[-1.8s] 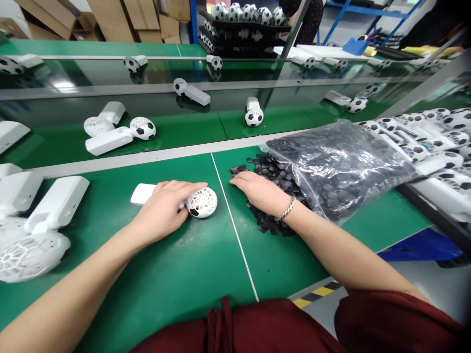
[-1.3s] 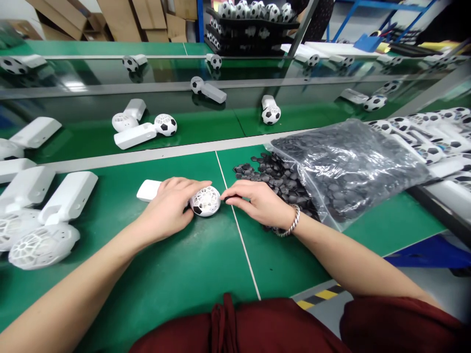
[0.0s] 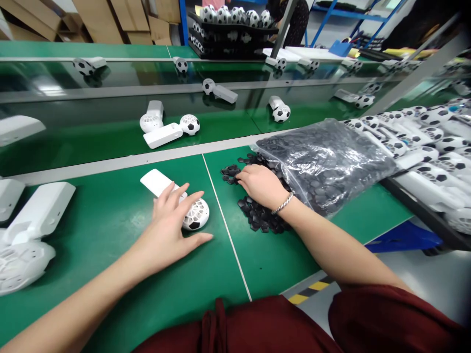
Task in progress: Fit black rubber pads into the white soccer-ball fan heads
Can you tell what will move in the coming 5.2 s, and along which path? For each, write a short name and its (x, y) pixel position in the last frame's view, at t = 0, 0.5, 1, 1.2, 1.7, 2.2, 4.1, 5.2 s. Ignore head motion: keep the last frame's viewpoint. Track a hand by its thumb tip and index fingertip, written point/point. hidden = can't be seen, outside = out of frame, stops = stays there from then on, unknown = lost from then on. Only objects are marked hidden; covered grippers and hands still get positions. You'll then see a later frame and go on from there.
white soccer-ball fan: (181, 202) (181, 198) (181, 197) (182, 196) (185, 197) (178, 195) (153, 117) (196, 113)
white soccer-ball fan: (152, 117) (152, 117) (152, 117) (152, 117) (152, 117) (152, 117) (249, 105) (183, 202)
black rubber pad: (194, 226) (182, 224) hidden hidden hidden hidden hidden hidden
black rubber pad: hidden (231, 182) (201, 216) (200, 214) (200, 217) (187, 220) hidden hidden
left hand: (204, 228)/(201, 193) (192, 224)/(205, 201) (203, 222)/(205, 200) (200, 219)/(204, 201) (196, 221)/(204, 202) (188, 222)/(186, 197) (175, 145)/(158, 122) (194, 205)/(185, 176)
right hand: (240, 182)/(238, 182) (236, 183)/(229, 183) (203, 218)/(204, 217) (199, 217)/(204, 213) (205, 202)/(210, 198) (226, 178)/(221, 179) (242, 111)/(246, 108) (237, 177)/(236, 180)

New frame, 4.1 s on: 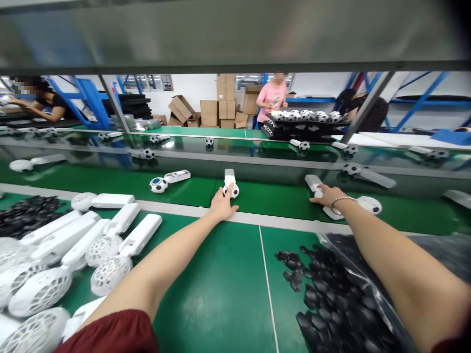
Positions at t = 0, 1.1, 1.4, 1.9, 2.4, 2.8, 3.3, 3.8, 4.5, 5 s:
white soccer-ball fan: (230, 184) (402, 224) stops
white soccer-ball fan: (321, 193) (246, 293) (247, 295) (247, 306) (248, 306) (252, 305) (257, 305) (250, 295) (251, 297) (253, 302)
black rubber pad: hidden hidden hidden (268, 310) (259, 305) (258, 303) (253, 305) (243, 298) (241, 300) (239, 306)
black rubber pad: hidden hidden hidden hidden hidden hidden hidden (280, 290) (265, 311) (262, 317)
left hand: (238, 208)/(231, 187) (246, 290)/(243, 248) (243, 296)/(243, 254) (245, 303)/(254, 259) (254, 309)/(252, 261) (258, 306)/(252, 262) (242, 300)/(255, 264) (234, 285)/(261, 267) (266, 315)/(262, 272) (265, 322)/(264, 278)
right hand: (311, 195)/(316, 192) (303, 278)/(302, 281) (289, 278)/(286, 278) (272, 310)/(269, 311) (257, 308)/(263, 292) (257, 306)/(261, 275) (302, 289)/(300, 287) (290, 299)/(279, 289) (270, 313)/(270, 318) (275, 289)/(282, 284)

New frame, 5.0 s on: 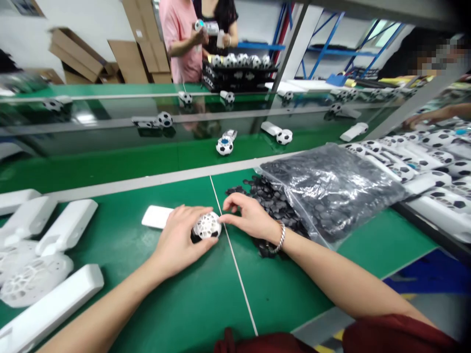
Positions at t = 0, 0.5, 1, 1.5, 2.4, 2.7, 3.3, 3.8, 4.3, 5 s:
white soccer-ball fan: (191, 224) (195, 217) (194, 213) (196, 215) (199, 215) (198, 211) (206, 214) (200, 215) (199, 214) (195, 141)
black rubber pad: (214, 234) (206, 240) (198, 238) (197, 238) hidden hidden hidden hidden hidden hidden
black rubber pad: hidden hidden (221, 218) (218, 228) (209, 235) hidden hidden hidden hidden hidden
left hand: (217, 236)/(213, 209) (209, 242)/(215, 214) (200, 242)/(214, 215) (204, 242)/(215, 216) (214, 239)/(213, 224) (211, 234)/(203, 210) (204, 241)/(208, 216) (193, 236)/(202, 214) (199, 229)/(202, 216) (189, 142)/(185, 136)
right hand: (222, 213)/(227, 208) (242, 204)/(241, 207) (225, 221)/(219, 220) (219, 231)/(219, 230) (234, 201)/(237, 202) (237, 210)/(233, 208) (224, 219)/(218, 219) (208, 227)/(202, 233) (196, 228)/(200, 220) (255, 200)/(248, 193)

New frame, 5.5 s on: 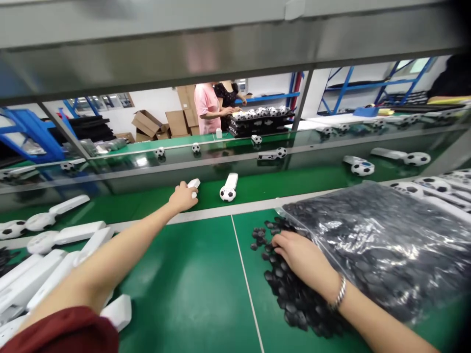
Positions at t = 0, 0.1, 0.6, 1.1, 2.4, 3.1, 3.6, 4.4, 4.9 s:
white soccer-ball fan: (190, 190) (195, 207) (219, 283) (219, 284) (219, 274) (209, 271) (209, 270) (214, 260) (215, 260)
black rubber pad: hidden hidden hidden (243, 279) (226, 277) (217, 279) (217, 280) hidden hidden
left hand: (199, 200)/(197, 194) (203, 216)/(201, 208) (203, 286)/(228, 279) (233, 284)/(233, 246) (216, 272)/(230, 246) (239, 290)/(230, 252) (237, 284)/(232, 253) (222, 285)/(236, 261) (226, 290)/(237, 257)
right hand: (280, 247)/(277, 251) (278, 245)/(274, 247) (267, 247)/(263, 248) (247, 279)/(243, 279) (266, 257)/(262, 257) (238, 280)/(235, 286) (234, 281)/(236, 274) (254, 251)/(247, 249) (244, 271)/(241, 273)

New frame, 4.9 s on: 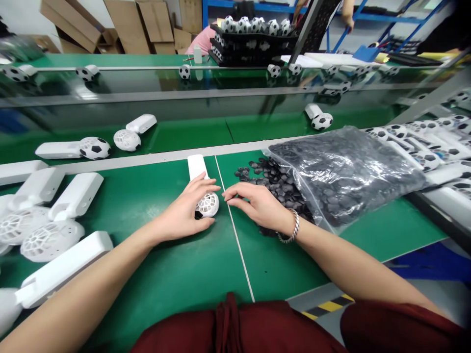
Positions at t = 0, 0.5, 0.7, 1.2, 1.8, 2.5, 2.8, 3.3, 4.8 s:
white soccer-ball fan: (203, 188) (204, 188) (203, 187) (205, 188) (205, 188) (208, 192) (196, 192) (194, 194) (147, 118)
white soccer-ball fan: (134, 133) (134, 133) (134, 133) (134, 133) (134, 133) (134, 133) (134, 133) (134, 133) (260, 120)
left hand: (210, 218)/(221, 191) (213, 214)/(219, 192) (214, 213)/(218, 193) (213, 216)/(220, 196) (210, 216)/(221, 198) (213, 220)/(218, 204) (189, 219)/(203, 197) (191, 218)/(196, 194) (159, 130)/(151, 120)
right hand: (229, 202)/(226, 203) (216, 211)/(219, 211) (215, 211)/(220, 210) (216, 211)/(220, 209) (215, 213)/(221, 211) (237, 176)/(237, 177) (237, 176)/(232, 177) (200, 209)/(199, 210) (251, 118)/(257, 113)

